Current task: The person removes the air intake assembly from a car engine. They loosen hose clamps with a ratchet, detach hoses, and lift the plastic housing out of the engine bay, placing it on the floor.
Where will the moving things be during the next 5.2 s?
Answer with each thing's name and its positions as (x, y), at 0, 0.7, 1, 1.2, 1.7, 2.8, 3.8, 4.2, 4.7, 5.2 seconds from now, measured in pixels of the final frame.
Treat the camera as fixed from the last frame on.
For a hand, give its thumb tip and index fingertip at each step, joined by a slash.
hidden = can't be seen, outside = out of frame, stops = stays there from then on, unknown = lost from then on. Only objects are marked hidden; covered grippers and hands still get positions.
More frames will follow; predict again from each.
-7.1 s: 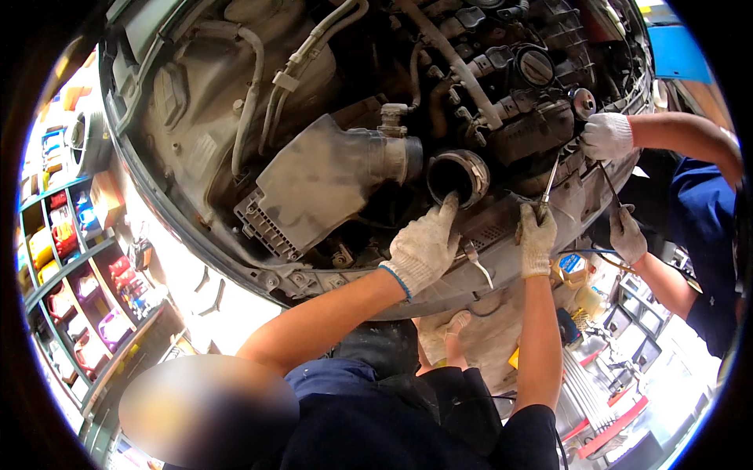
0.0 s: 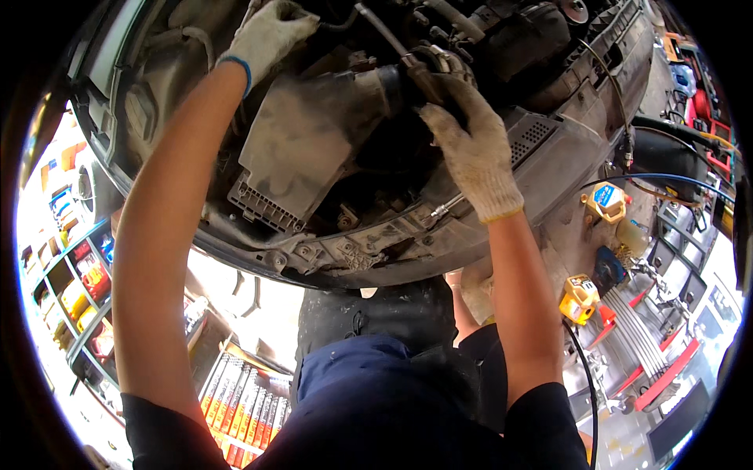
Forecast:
ribbed intake hose with clamp: (445, 68) (445, 68) (445, 68) (445, 68) (445, 68) (445, 68) (445, 68) (445, 68) (445, 68) (455, 94)
chrome ratchet wrench: (448, 207) (448, 207) (448, 207) (448, 207) (448, 207) (448, 207) (479, 180) (512, 184) (522, 176) (525, 176)
brown-handled screwdriver: (405, 56) (597, 173) (576, 168) (571, 167) (560, 164) (234, 279) (148, 175) stops
thin rubber vacuum hose: hidden outside (329, 8) (337, 21) (351, 14) stops
right hand: (432, 110)/(438, 84) (586, 195)/(589, 180) (566, 190)/(569, 174) (562, 193)/(566, 176) (553, 197)/(556, 177) (305, 332)/(267, 292) (481, 184)/(491, 163) (498, 193)/(499, 164) (504, 187)/(495, 170) (511, 200)/(505, 183)

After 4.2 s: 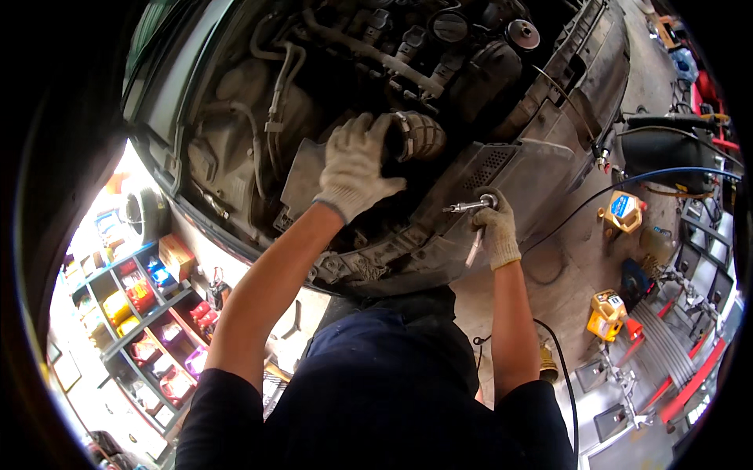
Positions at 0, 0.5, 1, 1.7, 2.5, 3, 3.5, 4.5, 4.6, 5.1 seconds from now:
gray plastic air filter housing: (306, 179) (306, 179) (306, 179) (306, 179) (327, 166) (324, 176) (324, 176) (324, 176) (324, 176) (330, 177)
ribbed intake hose with clamp: (418, 136) (418, 136) (431, 149) (423, 152) (412, 154) stops
chrome ratchet wrench: (484, 206) (485, 205) (495, 212) (498, 215) (471, 215) (450, 232) (454, 231) (566, 131) (569, 130) (558, 137)
left hand: (398, 176)/(380, 114) (416, 157)/(405, 106) (418, 183)/(418, 133) (386, 159)/(389, 155) (330, 183)/(302, 154) (326, 244)/(298, 226) (332, 275)/(306, 263) (327, 272)/(299, 262) (319, 266)/(296, 258) (296, 232)/(305, 231)
right hand: (477, 214)/(477, 191) (476, 209)/(473, 195) (483, 218)/(483, 205) (486, 221)/(486, 208) (473, 222)/(473, 202) (450, 241)/(453, 216) (451, 242)/(452, 218) (556, 133)/(573, 128) (558, 134)/(576, 128) (401, 126)/(417, 96)

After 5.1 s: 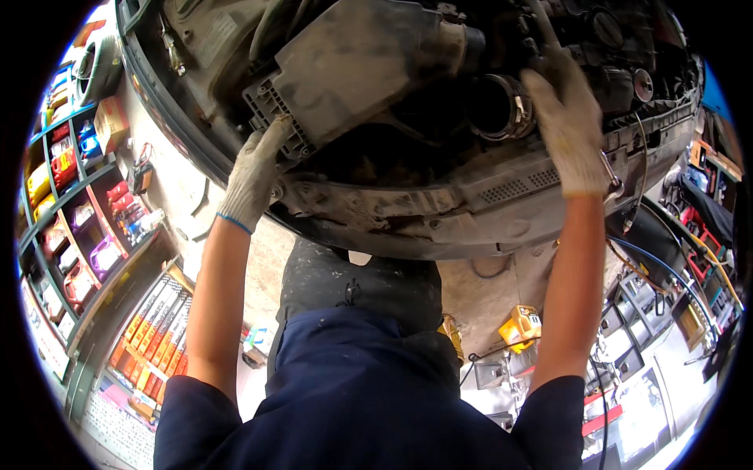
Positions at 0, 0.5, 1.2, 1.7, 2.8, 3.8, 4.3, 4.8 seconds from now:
gray plastic air filter housing: (353, 70) (351, 80) (404, 66) (413, 64) (315, 57) (143, 111) (85, 123) (33, 241)
ribbed intake hose with clamp: (500, 106) (500, 106) (500, 106) (500, 106) (538, 104) (501, 86) (483, 81) hidden
left hand: (277, 123)/(285, 127) (295, 121)/(283, 130) (282, 93)/(290, 80) (282, 77)/(312, 61) (174, 148)/(197, 115) (120, 313)/(106, 266) (120, 324)/(91, 271) (94, 364)/(78, 304)
right hand: (532, 73)/(554, 56) (443, 28)/(469, 4) (490, 28)/(507, 3) (494, 28)/(513, 2) (551, 99)/(558, 77) (500, 74)/(523, 57) (466, 49)/(502, 23) unknown

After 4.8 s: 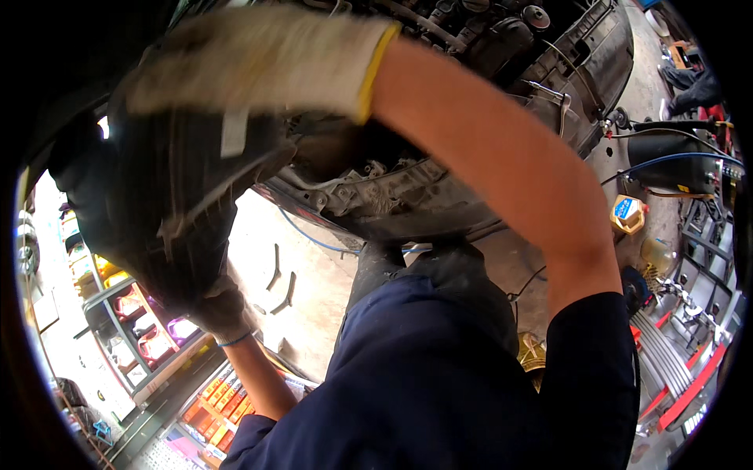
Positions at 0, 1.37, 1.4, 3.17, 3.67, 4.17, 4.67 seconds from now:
gray plastic air filter housing: (165, 188) (139, 285) (141, 285) (239, 131) (273, 124) (301, 143) (280, 210)
left hand: (176, 289)/(179, 249) (188, 348)/(191, 314) (189, 348)/(192, 314) (218, 237)/(183, 211) (241, 204)/(223, 175) (202, 252)/(228, 213) (227, 350)/(220, 312)
right hand: (169, 133)/(183, 91) outside/(161, 446) outside/(160, 445) (319, 31)/(290, 1) (394, 20)/(367, 2) (458, 126)/(431, 108) (560, 96)/(577, 101)

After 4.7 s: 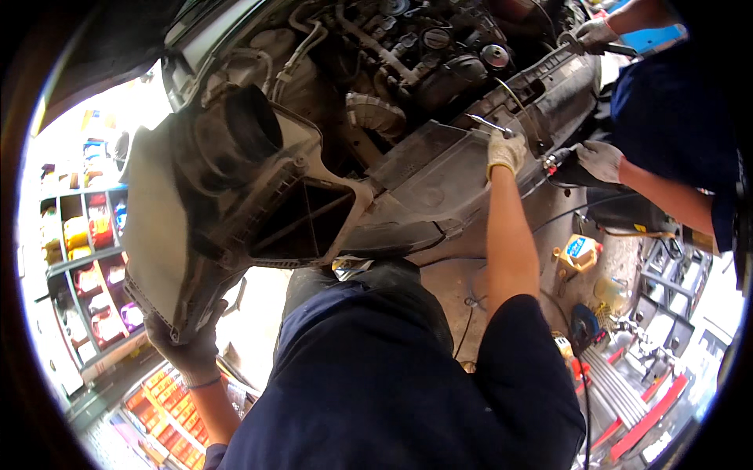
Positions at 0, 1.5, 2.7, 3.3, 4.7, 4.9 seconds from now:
gray plastic air filter housing: (224, 206) (246, 349) (252, 360) (273, 377) (290, 284) (303, 286)
chrome ratchet wrench: (504, 132) hidden (315, 404) (311, 411) (321, 318) (331, 323)
left hand: (161, 314)/(163, 286) (214, 388)/(216, 370) (203, 351)/(212, 337) (228, 367)/(244, 358) (264, 271)/(273, 269) (279, 270)/(286, 269)
right hand: (498, 130)/(517, 136) (294, 313)/(295, 299) (302, 383)/(302, 379) (306, 399)/(305, 394) (313, 310)/(314, 310) (324, 314)/(324, 314)

